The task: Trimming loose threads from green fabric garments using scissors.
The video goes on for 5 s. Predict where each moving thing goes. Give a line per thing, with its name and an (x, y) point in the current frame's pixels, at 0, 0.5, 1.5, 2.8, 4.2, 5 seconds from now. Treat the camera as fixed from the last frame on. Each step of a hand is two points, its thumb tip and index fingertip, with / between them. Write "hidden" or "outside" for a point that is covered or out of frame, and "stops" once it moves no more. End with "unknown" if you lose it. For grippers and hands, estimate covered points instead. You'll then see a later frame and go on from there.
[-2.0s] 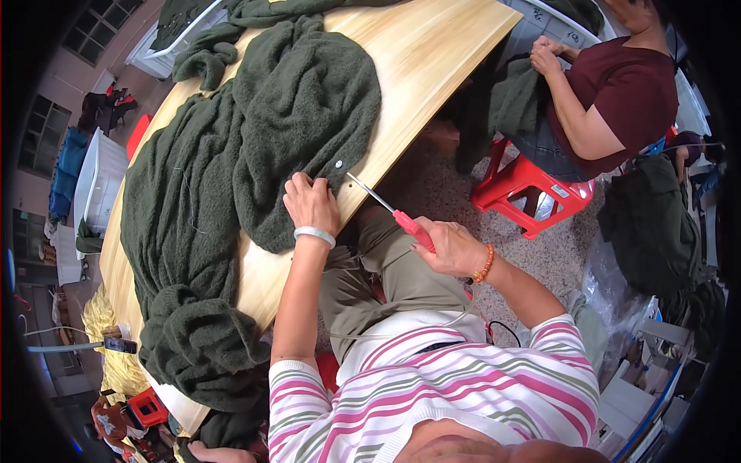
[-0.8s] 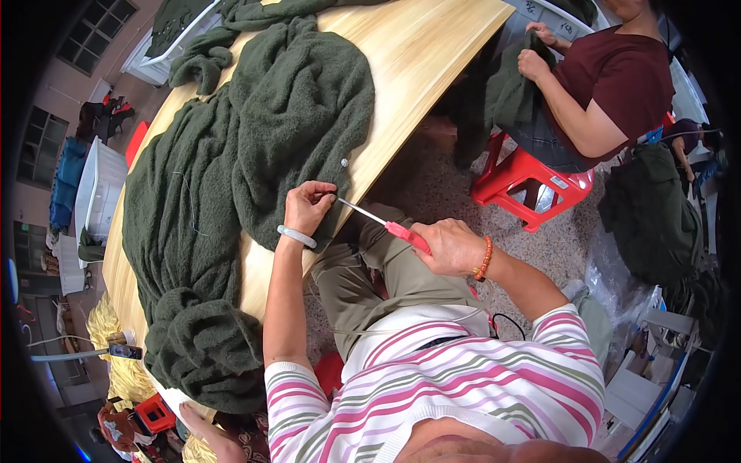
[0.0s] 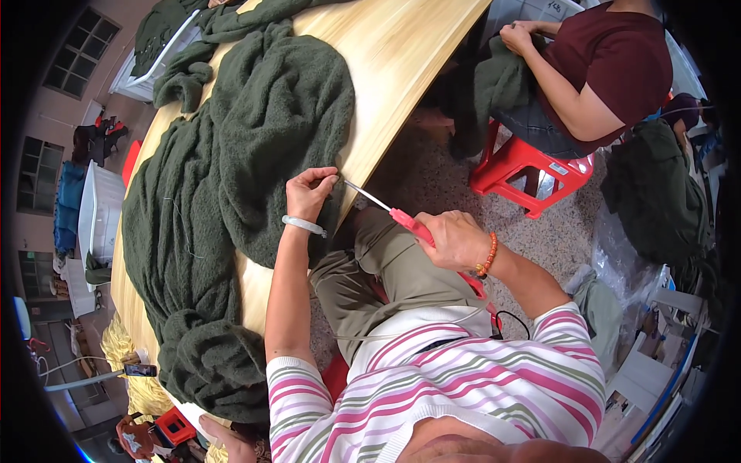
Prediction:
red air blow gun with metal nozzle: (403, 219) (403, 222) (402, 266) (412, 237) (421, 155) (259, 108)
dark green knit cardigan: (281, 133) (282, 138) (284, 150) (277, 144) (294, 142) (283, 133)
left hand: (335, 174)/(334, 171) (344, 183)/(340, 175) (333, 227)/(326, 224) (300, 225)/(292, 211) (262, 239)/(241, 229) (349, 255)/(353, 231)
right hand: (422, 242)/(426, 228) (423, 243)/(426, 231) (426, 278)/(429, 266) (427, 258)/(423, 240) (416, 181)/(413, 170) (275, 140)/(285, 110)

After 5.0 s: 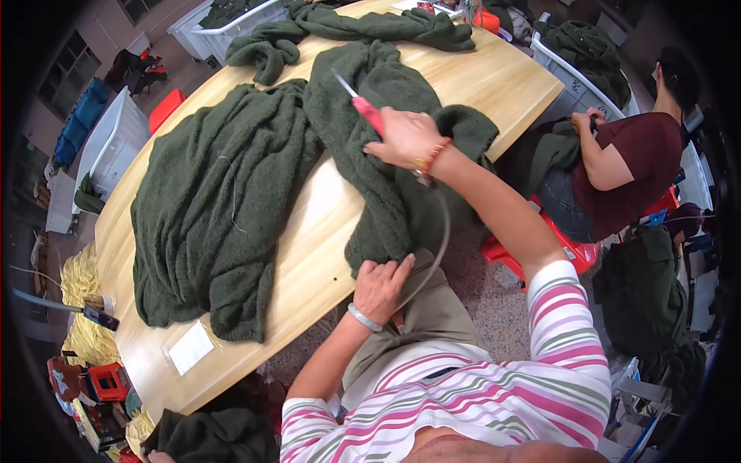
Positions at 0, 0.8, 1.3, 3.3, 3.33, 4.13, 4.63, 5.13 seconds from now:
red air blow gun with metal nozzle: (367, 111) outside (518, 149) (488, 224) (482, 229) (451, 257) (454, 249) (435, 231)
dark green knit cardigan: (388, 145) (364, 132) (419, 145) (456, 162) stops
left hand: (399, 277)/(412, 256) (314, 229)/(322, 210) (343, 286)/(350, 271) (357, 196)/(363, 203) (360, 194)/(363, 202) (370, 190)/(371, 198) (352, 177)/(363, 179) (361, 167)/(364, 167)
right hand: (373, 147)/(388, 124) (350, 18)/(353, 17) (501, 158)/(504, 157) (485, 247)/(484, 224) (481, 252)/(480, 227) (460, 279)/(464, 260) (460, 272)/(463, 252) (445, 252)/(451, 239)

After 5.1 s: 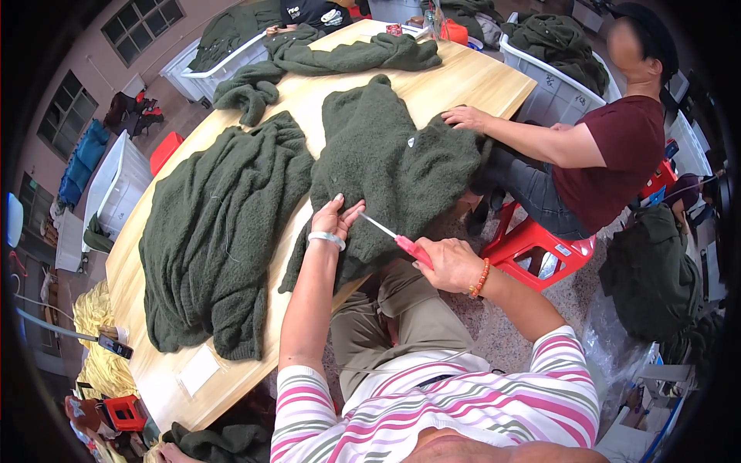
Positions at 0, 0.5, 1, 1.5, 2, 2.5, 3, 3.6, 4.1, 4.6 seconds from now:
red air blow gun with metal nozzle: (408, 245) (408, 232) (397, 217) (416, 216) (425, 268) (424, 274) (387, 276) (428, 75) (412, 50) (399, 71)
left hand: (340, 194)/(343, 194) (326, 173)/(335, 173) (340, 174)/(345, 175) (325, 180)/(337, 183) (354, 209)/(357, 215) (277, 233)/(278, 224) (315, 270)/(301, 246) (318, 222)/(303, 201) (315, 229)/(299, 206) (317, 230)/(300, 207)
right hand: (419, 264)/(424, 251) (414, 254)/(418, 238) (405, 235)/(414, 225) (419, 239)/(421, 219) (437, 288)/(441, 272) (432, 293)/(429, 271) (399, 293)/(392, 274) (418, 90)/(425, 99) (400, 52)/(406, 58) (401, 83)/(402, 89)

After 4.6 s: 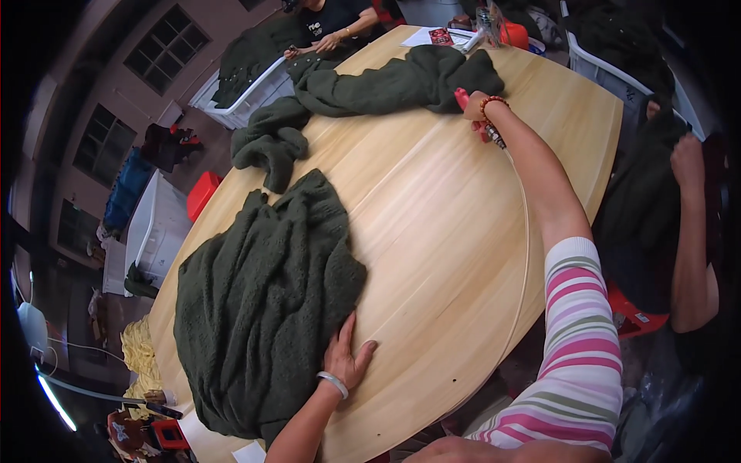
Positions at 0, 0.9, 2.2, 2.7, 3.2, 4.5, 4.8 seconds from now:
red air blow gun with metal nozzle: (463, 100) (467, 108) (549, 369) (444, 348) (500, 130) (465, 399) (476, 397)
dark green knit cardigan: (399, 84) (399, 96) (388, 285) (392, 363) (393, 367) (395, 292) (414, 280)
left hand: (374, 344)/(352, 313) (375, 336)/(355, 307) (388, 380)/(382, 369) (382, 441)/(383, 431) (358, 427)/(361, 418) (389, 332)/(388, 322) (396, 363)/(399, 353)
right hand: (468, 116)/(470, 125) (480, 124)/(482, 132) (536, 391)/(534, 376) (434, 379)/(423, 353) (474, 144)/(481, 146) (475, 416)/(480, 400) (485, 420)/(488, 402)

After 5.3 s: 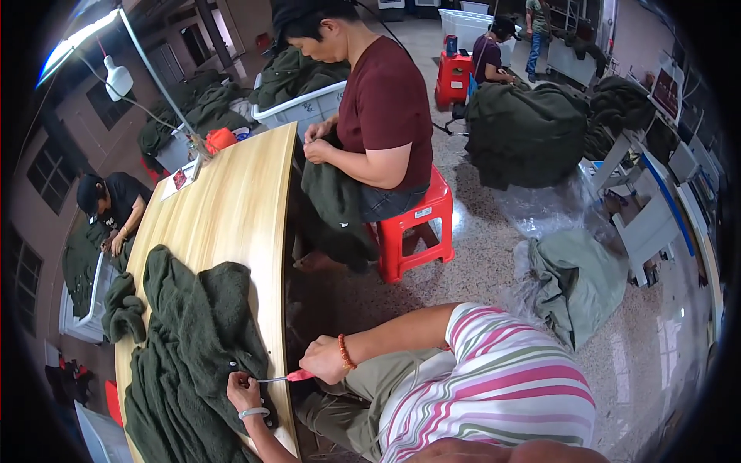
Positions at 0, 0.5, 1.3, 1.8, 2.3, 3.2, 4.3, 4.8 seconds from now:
red air blow gun with metal nozzle: (299, 375) (304, 359) (321, 388) (326, 380) (327, 350) (287, 302) (313, 305) (303, 314)
dark green knit cardigan: (208, 324) (206, 325) (217, 344) (214, 346) (210, 331) (152, 319) (205, 376) (203, 355)
left hand: (248, 379)/(245, 377) (250, 385)/(242, 378) (260, 394)/(259, 390) (278, 417)/(267, 411) (259, 423)/(227, 413) unknown
right hand: (328, 372)/(321, 368) (326, 362)/(318, 355) (338, 382)/(334, 375) (342, 378)/(336, 372) (341, 356)/(332, 347) (293, 316)/(290, 308) (319, 320)/(314, 314) (310, 329)/(307, 322)

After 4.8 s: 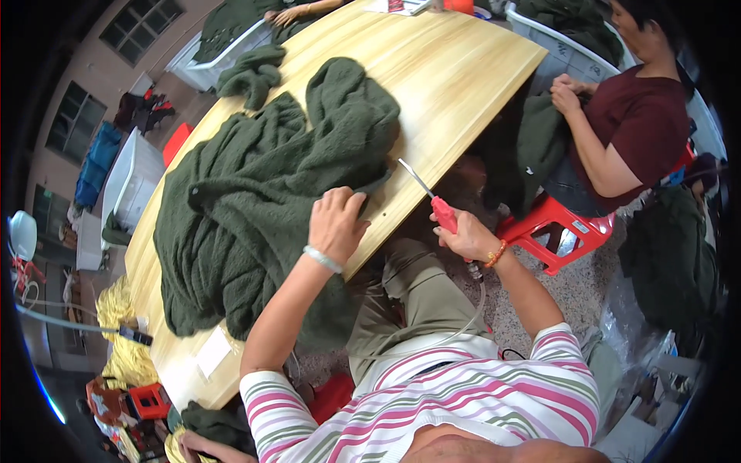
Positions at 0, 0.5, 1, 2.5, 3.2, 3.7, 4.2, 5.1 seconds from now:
red air blow gun with metal nozzle: (443, 212) (457, 203) (445, 211) (410, 243) (372, 247) (439, 255) (443, 258) (449, 258)
dark green knit cardigan: (318, 168) (278, 105) (283, 178) (317, 163) (308, 134) (323, 117) (344, 81) (343, 78)
left hand: (362, 219)/(361, 195) (195, 94)/(199, 90) (271, 237)/(277, 222) (311, 194)/(313, 191) (311, 192)/(318, 196) (306, 194)/(305, 183) (297, 185)/(298, 180) (302, 182)/(303, 179)
right hand: (438, 230)/(438, 220) (450, 227)/(454, 215) (443, 234)/(448, 224) (416, 260)/(415, 242) (389, 268)/(386, 258) (435, 273)/(438, 272) (440, 285)/(444, 275) (446, 284)/(443, 281)

